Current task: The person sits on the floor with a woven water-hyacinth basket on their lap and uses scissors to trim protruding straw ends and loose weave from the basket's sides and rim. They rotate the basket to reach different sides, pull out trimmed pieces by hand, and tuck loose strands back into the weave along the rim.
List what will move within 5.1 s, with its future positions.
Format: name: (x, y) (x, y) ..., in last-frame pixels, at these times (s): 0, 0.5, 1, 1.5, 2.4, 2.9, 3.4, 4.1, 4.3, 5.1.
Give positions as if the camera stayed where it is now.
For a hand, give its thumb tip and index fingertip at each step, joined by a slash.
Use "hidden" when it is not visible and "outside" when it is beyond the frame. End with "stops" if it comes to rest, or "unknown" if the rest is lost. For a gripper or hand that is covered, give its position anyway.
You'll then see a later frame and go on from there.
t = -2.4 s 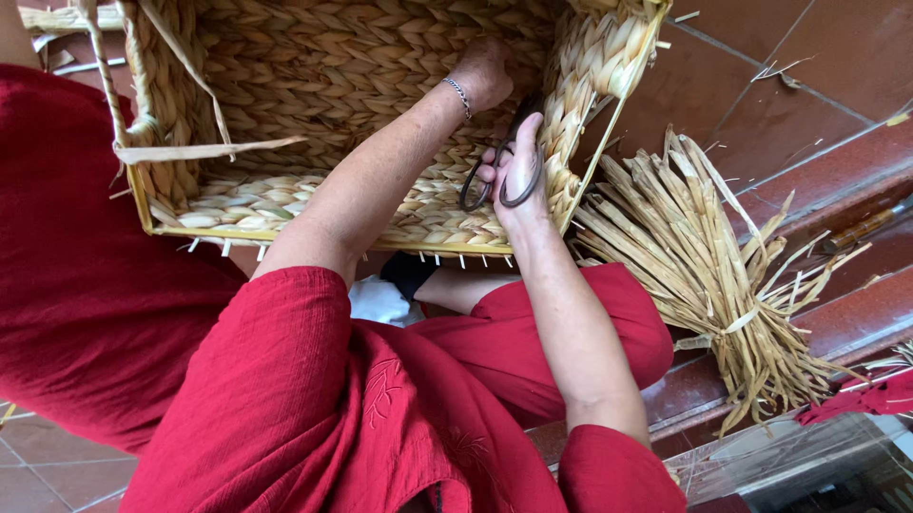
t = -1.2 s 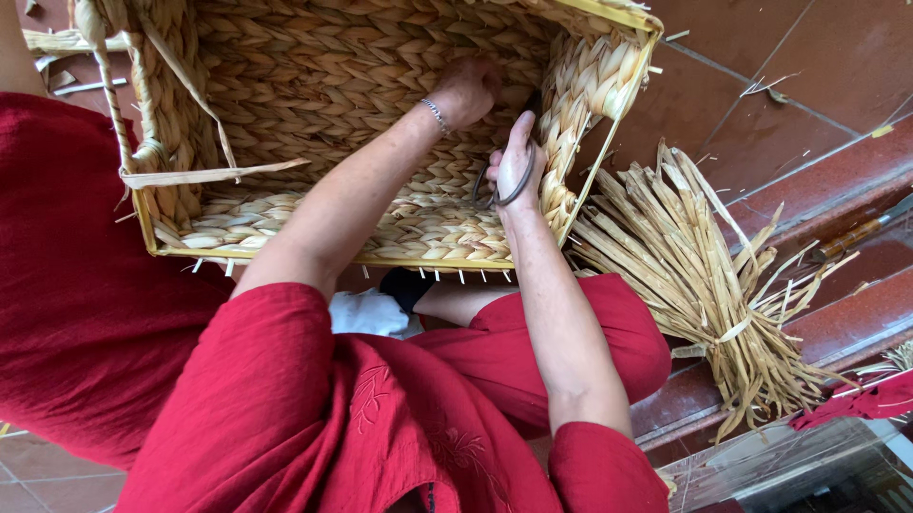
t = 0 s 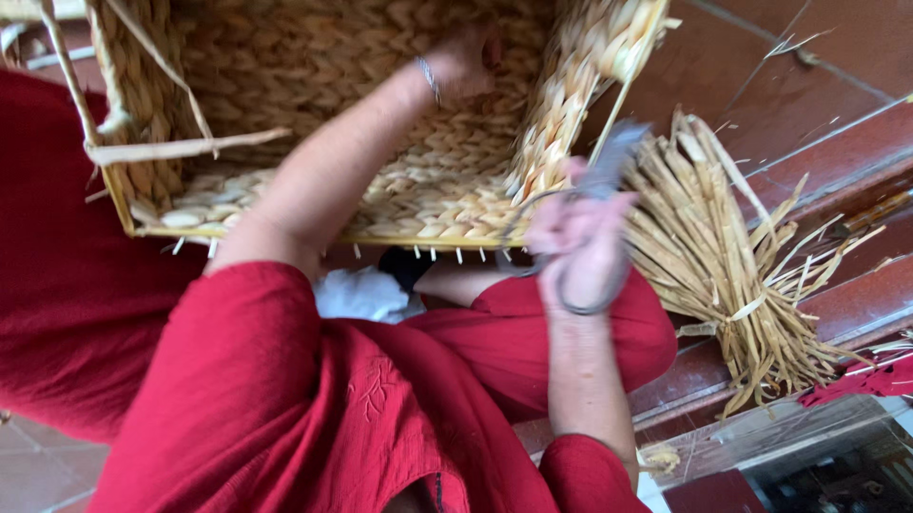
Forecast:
rectangular woven basket with yellow rim: (364, 100) (365, 104) (362, 98) (361, 94) (405, 61) (400, 65) (405, 45) (385, 40) (378, 38) (370, 37)
large dark metal scissors: (588, 207) (671, 223) (638, 206) (614, 197) (591, 158) (466, 150) (245, 123) (215, 65) (218, 72) (221, 47)
left hand: (504, 72)/(493, 66) (520, 180)/(513, 181) (527, 174)/(519, 175) (519, 158)/(506, 161) (503, 133)/(497, 131) (192, 72)/(189, 59) outside (105, 1)/(166, 18) outside/(165, 12) (109, 7)/outside
right hand: (642, 201)/(571, 184) (727, 221)/(664, 177) (654, 191)/(628, 171) (572, 214)/(604, 156) (561, 179)/(581, 156) (429, 166)/(455, 130) (246, 67)/(196, 108) (183, 30)/(193, 39) (194, 35)/(197, 55) (176, 7)/(202, 21)

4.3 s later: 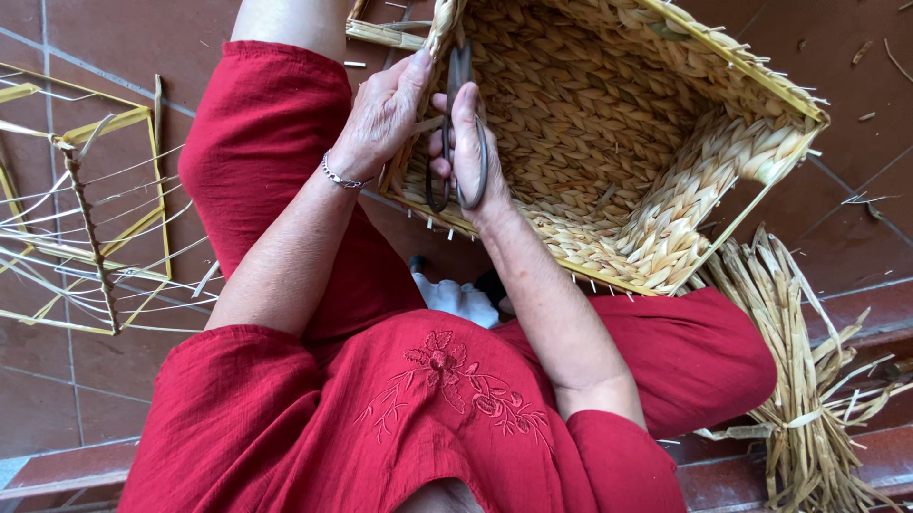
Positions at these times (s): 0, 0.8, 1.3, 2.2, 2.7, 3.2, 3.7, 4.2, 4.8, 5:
large dark metal scissors: (456, 117) (452, 100) (455, 100) (457, 87) (455, 85) (490, 89) (526, 171) (553, 188) (507, 125) (489, 91)
left hand: (421, 53)/(434, 69) (424, 60)/(438, 61) (421, 59)/(436, 61) (423, 63)/(435, 55) (424, 68)/(437, 52) (424, 70)/(432, 51) (392, 97)/(393, 77) (409, 118)/(391, 115) (438, 12)/outside outside/(439, 7)
right hand: (474, 91)/(433, 101) (450, 69)/(437, 79) (451, 70)/(443, 71) (448, 62)/(443, 78) (446, 53)/(456, 65) (496, 64)/(483, 62) (507, 164)/(519, 143) (529, 182)/(542, 159) (485, 134)/(513, 86) (468, 98)/(495, 43)

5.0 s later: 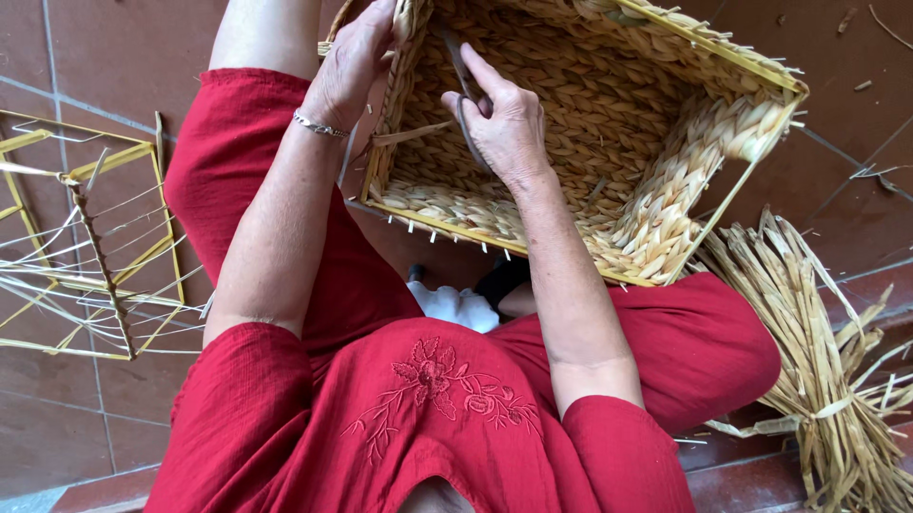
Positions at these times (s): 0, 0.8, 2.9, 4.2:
rectangular woven basket with yellow rim: (568, 125) (568, 129) (544, 98) hidden
large dark metal scissors: (465, 93) (450, 88) outside (816, 311)
left hand: (386, 10)/(410, 18) outside/(418, 12) outside unknown
right hand: (445, 102)/(467, 46) (435, 97)/(448, 43) (496, 13)/outside (781, 298)/(831, 283)

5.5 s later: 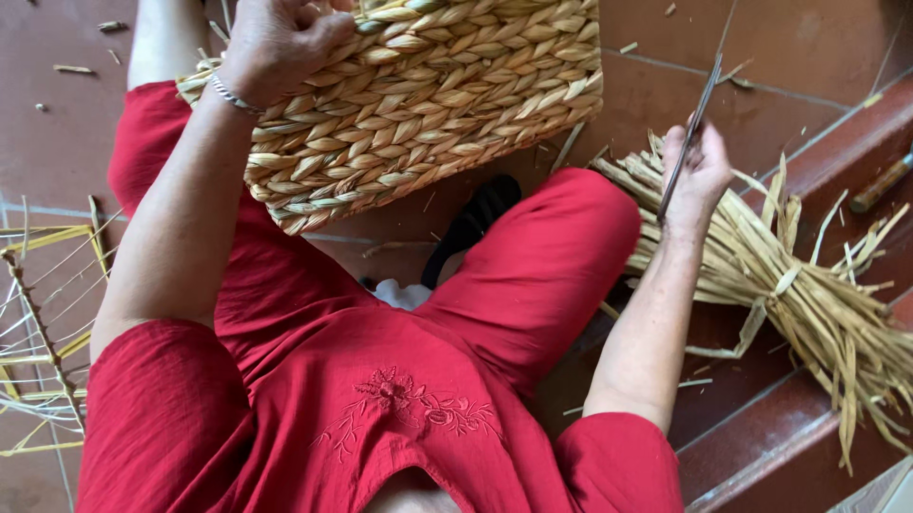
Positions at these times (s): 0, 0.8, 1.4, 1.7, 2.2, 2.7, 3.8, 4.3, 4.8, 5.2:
rectangular woven basket with yellow rim: (414, 93) (386, 36) (410, 90) (405, 89) (390, 97) (389, 98) (402, 83) (394, 98) (404, 99) (395, 86)
left hand: (346, 23)/(337, 35) (256, 3)/(254, 6) (305, 69)/(311, 42) (333, 29)/(321, 19) outside (481, 33)/outside (358, 101)/(360, 40) (320, 100)/(319, 73) (307, 96)/(304, 85) (318, 98)/(310, 88)
right hand: (672, 127)/(689, 113) (527, 180)/(530, 170) (623, 81)/(636, 63) (564, 5)/outside (556, 6)/outside outside outside (590, 10)/outside outside (500, 16)/outside

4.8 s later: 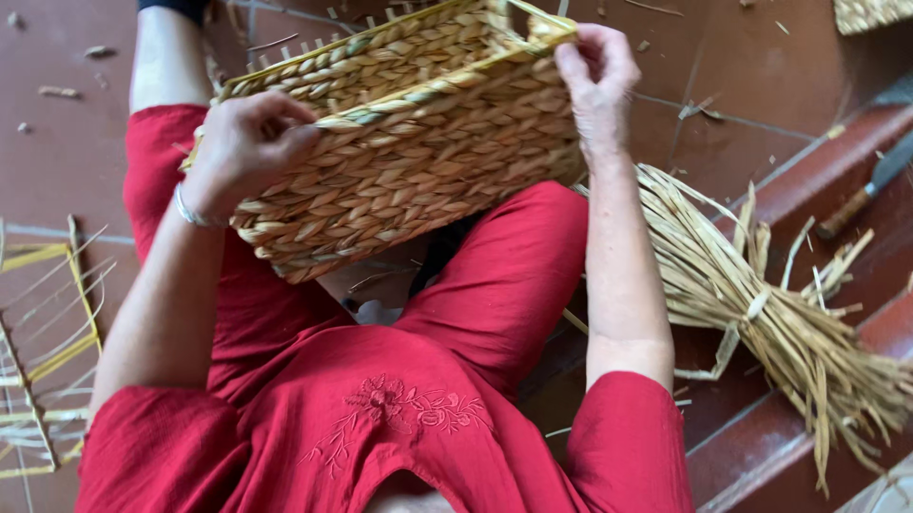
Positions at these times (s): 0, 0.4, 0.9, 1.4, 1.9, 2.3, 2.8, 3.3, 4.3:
rectangular woven basket with yellow rim: (399, 135) (392, 125) (394, 121) (383, 121) (390, 128) (392, 131) (391, 133) (386, 130) (403, 101)
left hand: (312, 132)/(309, 122) (321, 133)/(314, 123) (314, 136)/(313, 124) (300, 128)/(298, 95) (392, 74)/(388, 48) (436, 59)/(440, 53) (459, 61)/(460, 59) (459, 60)/(454, 58) (442, 35)/(444, 15)
right hand: (559, 49)/(572, 30) (486, 69)/(491, 44) (373, 111)/(370, 95) (457, 81)/(451, 50) (502, 94)/(477, 59) (504, 106)/(465, 61) (566, 80)/(573, 53) (553, 94)/(580, 59) (541, 51)/(573, 13)

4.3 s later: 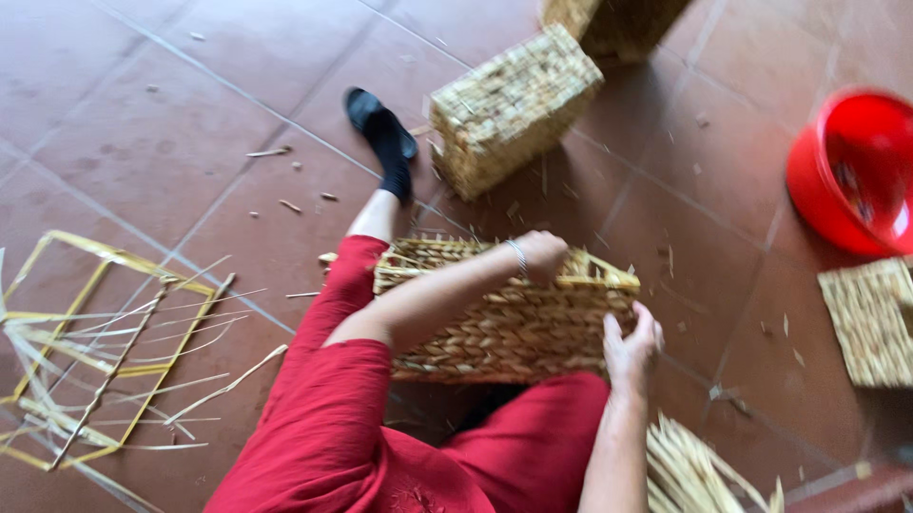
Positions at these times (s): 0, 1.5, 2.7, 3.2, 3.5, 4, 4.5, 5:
left hand: (547, 284)/(551, 274) (500, 258)/(494, 255) (500, 273)/(498, 264) (496, 276)/(491, 262) (492, 276)/(487, 262) (494, 275)/(485, 268) (492, 269)/(502, 258) (504, 263)/(500, 258)
right hand: (609, 318)/(636, 304) (508, 277)/(508, 256) (504, 282)/(498, 269) (503, 277)/(505, 262) (502, 281)/(499, 264) (499, 284)/(494, 261) (503, 294)/(482, 262) (501, 297)/(490, 267)

